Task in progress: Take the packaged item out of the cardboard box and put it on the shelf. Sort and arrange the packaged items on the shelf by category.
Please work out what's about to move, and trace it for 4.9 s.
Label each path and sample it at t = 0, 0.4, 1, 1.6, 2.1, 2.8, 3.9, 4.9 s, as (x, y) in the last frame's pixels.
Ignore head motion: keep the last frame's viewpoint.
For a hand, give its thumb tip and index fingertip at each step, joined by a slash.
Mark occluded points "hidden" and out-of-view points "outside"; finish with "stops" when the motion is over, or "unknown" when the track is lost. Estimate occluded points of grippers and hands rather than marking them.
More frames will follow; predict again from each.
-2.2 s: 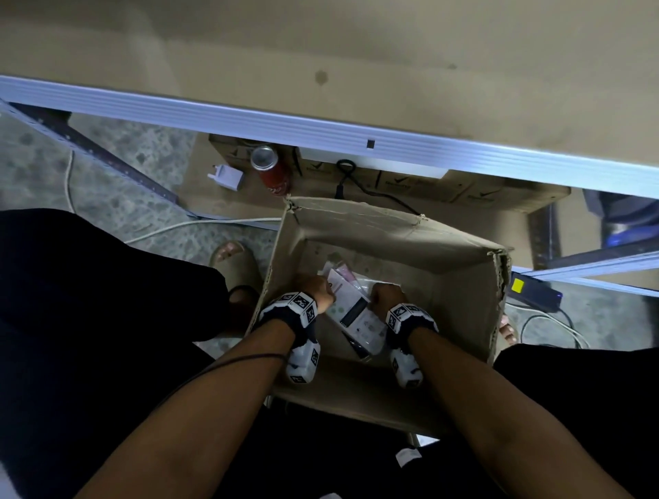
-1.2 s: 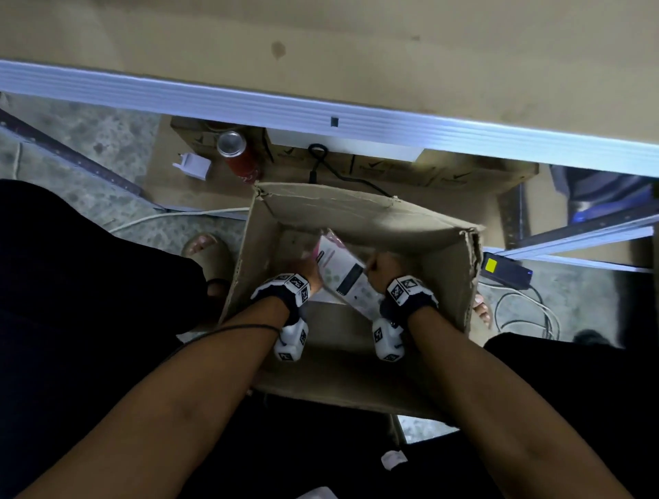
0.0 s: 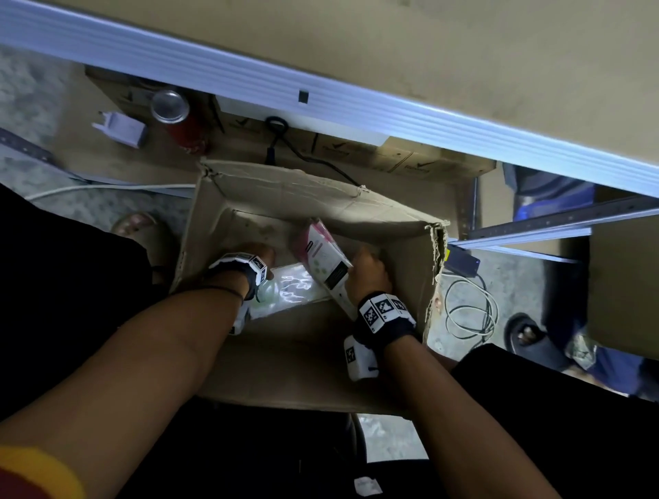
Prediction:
beige stockings packet with pink label: (329, 265) (326, 260) (314, 261) (366, 275) (494, 153) outside outside hidden
white packet with green label: (288, 288) (281, 335) outside outside (208, 440) hidden outside outside
left hand: (268, 274)/(265, 261) (275, 278)/(266, 253) (256, 301)/(273, 241) (263, 300)/(254, 285) (130, 33)/outside unknown
right hand: (353, 272)/(356, 263) (347, 271)/(354, 253) (349, 255)/(337, 226) (429, 249)/(407, 237) (577, 31)/(558, 29) outside outside unknown

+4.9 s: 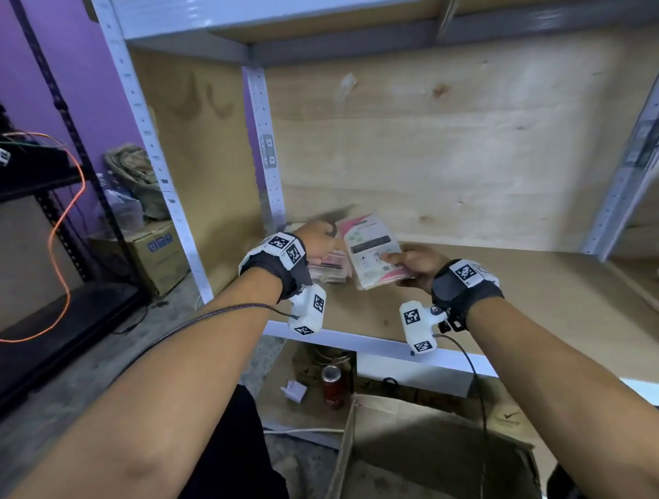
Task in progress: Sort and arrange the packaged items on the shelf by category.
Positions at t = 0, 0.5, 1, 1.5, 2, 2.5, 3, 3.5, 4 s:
beige stockings packet with pink label: (373, 250) (386, 244) (407, 265) (432, 268) (455, 268) (468, 266) (482, 269) (488, 275) (551, 280)
left hand: (347, 244)/(341, 244) (383, 212)/(374, 227) (392, 242)/(391, 244) (381, 239)/(382, 239) (397, 238)/(406, 243) (399, 239)/(423, 254) (482, 297)/(479, 289) (485, 291)/(476, 289) (551, 294)/(545, 292)
right hand: (379, 258)/(380, 255) (412, 271)/(405, 256) (441, 273)/(439, 271) (478, 266)/(480, 262) (507, 268)/(505, 264) (519, 276)/(527, 274) (499, 292)/(514, 286) (508, 290)/(514, 287) (569, 293)/(576, 288)

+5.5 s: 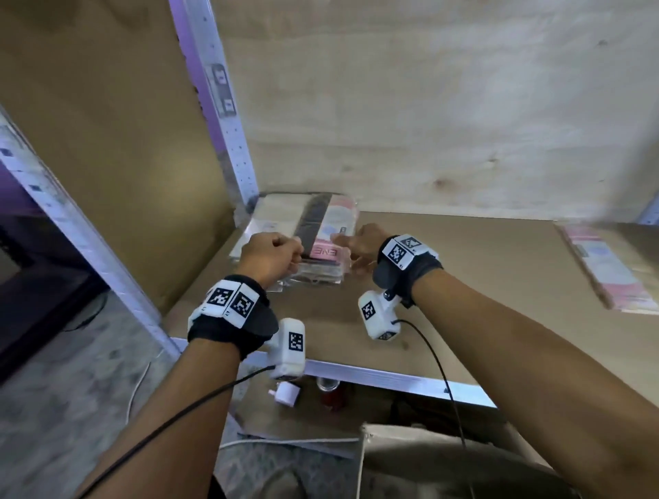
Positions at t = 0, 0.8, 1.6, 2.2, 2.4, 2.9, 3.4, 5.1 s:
black stockings packet with pink label: (326, 226) (368, 254) (453, 244) (486, 258) (476, 280) (446, 278) (475, 259) (490, 256)
left hand: (299, 243)/(299, 253) (305, 210)/(288, 212) (395, 243)/(384, 218) (462, 244)/(444, 249) (440, 234)/(423, 240) (401, 226)/(402, 241) (409, 242)/(415, 248) (407, 227)/(431, 248)
right hand: (329, 237)/(343, 247) (401, 258)/(397, 257) (538, 238)/(524, 239) (518, 263)/(520, 255) (505, 268)/(496, 262) (487, 278)/(482, 280) (531, 242)/(544, 259) (552, 238)/(545, 254)

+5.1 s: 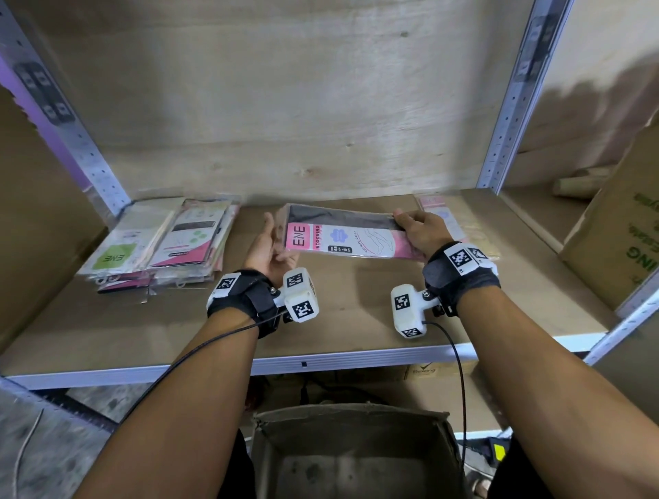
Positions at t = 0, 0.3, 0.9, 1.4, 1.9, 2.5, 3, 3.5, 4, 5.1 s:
black stockings packet with pink label: (348, 233) (342, 217) (352, 221) (400, 206) (387, 228) (387, 229) (377, 217) stops
black stockings packet with pink label: (191, 234) (191, 234) (191, 234) (191, 234) (191, 234) (191, 234) (190, 233) (189, 233) (213, 240) (288, 237)
left hand: (266, 217)/(290, 233) (280, 213)/(322, 230) (344, 252)/(340, 240) (387, 236)/(381, 227) (372, 255)/(362, 246) (373, 254)/(360, 244) (237, 221)/(236, 217) (132, 253)/(132, 246) (152, 245)/(154, 239) (237, 237)/(242, 230)
right hand: (393, 209)/(394, 223) (388, 223)/(386, 229) (382, 248)/(390, 237) (426, 240)/(430, 235) (406, 250)/(415, 249) (409, 248)/(424, 248) (309, 249)/(305, 247) (183, 246)/(218, 244) (234, 248)/(242, 240) (325, 240)/(326, 225)

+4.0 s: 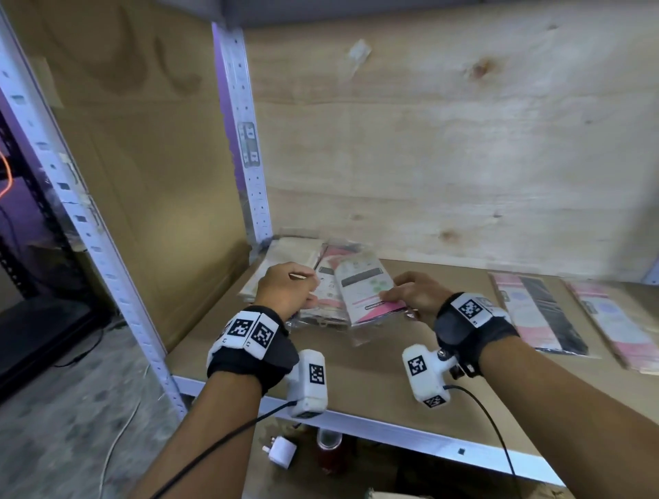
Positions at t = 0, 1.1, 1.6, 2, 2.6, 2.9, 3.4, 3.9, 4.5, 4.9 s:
black stockings packet with pink label: (366, 287) (467, 304) (508, 313) (500, 320) (499, 287) (500, 302) (494, 310) (501, 333) (549, 329) (575, 320)
left hand: (316, 282)/(318, 276) (393, 289)/(398, 283) (422, 282)/(415, 283) (414, 286)/(408, 294) (462, 314)/(462, 309) (476, 341)/(467, 327) (460, 305)/(453, 311) (410, 275)/(405, 283) (443, 275)/(441, 288) (455, 268)/(463, 276)
right hand: (382, 299)/(391, 293) (518, 315)/(509, 298) (547, 329)/(537, 315) (562, 315)/(542, 305) (502, 319)/(503, 302) (501, 343)/(502, 313) (534, 349)/(514, 315) (559, 340)/(535, 328) (586, 332)/(571, 325) (613, 327)/(597, 318)

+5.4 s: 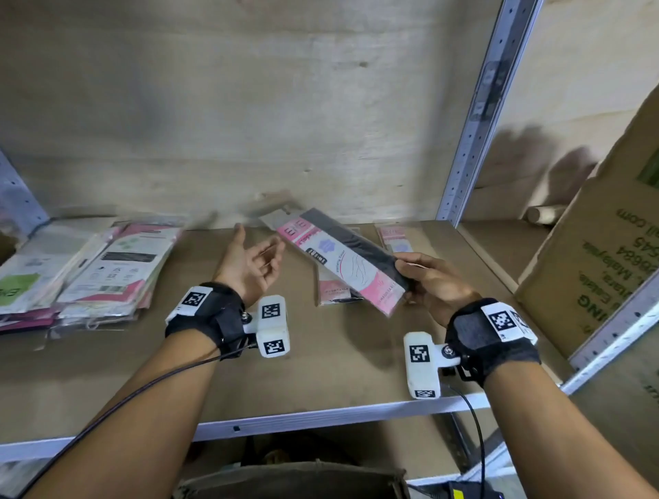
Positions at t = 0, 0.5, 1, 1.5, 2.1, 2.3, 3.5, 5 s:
black stockings packet with pink label: (341, 256) (346, 259) (341, 260) (339, 262) (302, 254) stops
beige stockings packet with pink label: (122, 263) (122, 263) (122, 263) (122, 263) (122, 263) (122, 263) (133, 256) (236, 285)
left hand: (245, 224)/(280, 243) (344, 289)/(340, 279) (329, 293)/(318, 275) (329, 295)/(318, 278) (220, 259)/(218, 257) (120, 259)/(121, 257) (86, 221)/(114, 234) (140, 234)/(138, 264)
right hand: (395, 267)/(390, 261) (377, 278)/(387, 268) (365, 286)/(370, 275) (366, 291)/(370, 278) (298, 270)/(294, 266) (212, 279)/(208, 277) (182, 295)/(156, 274) (282, 276)/(287, 266)

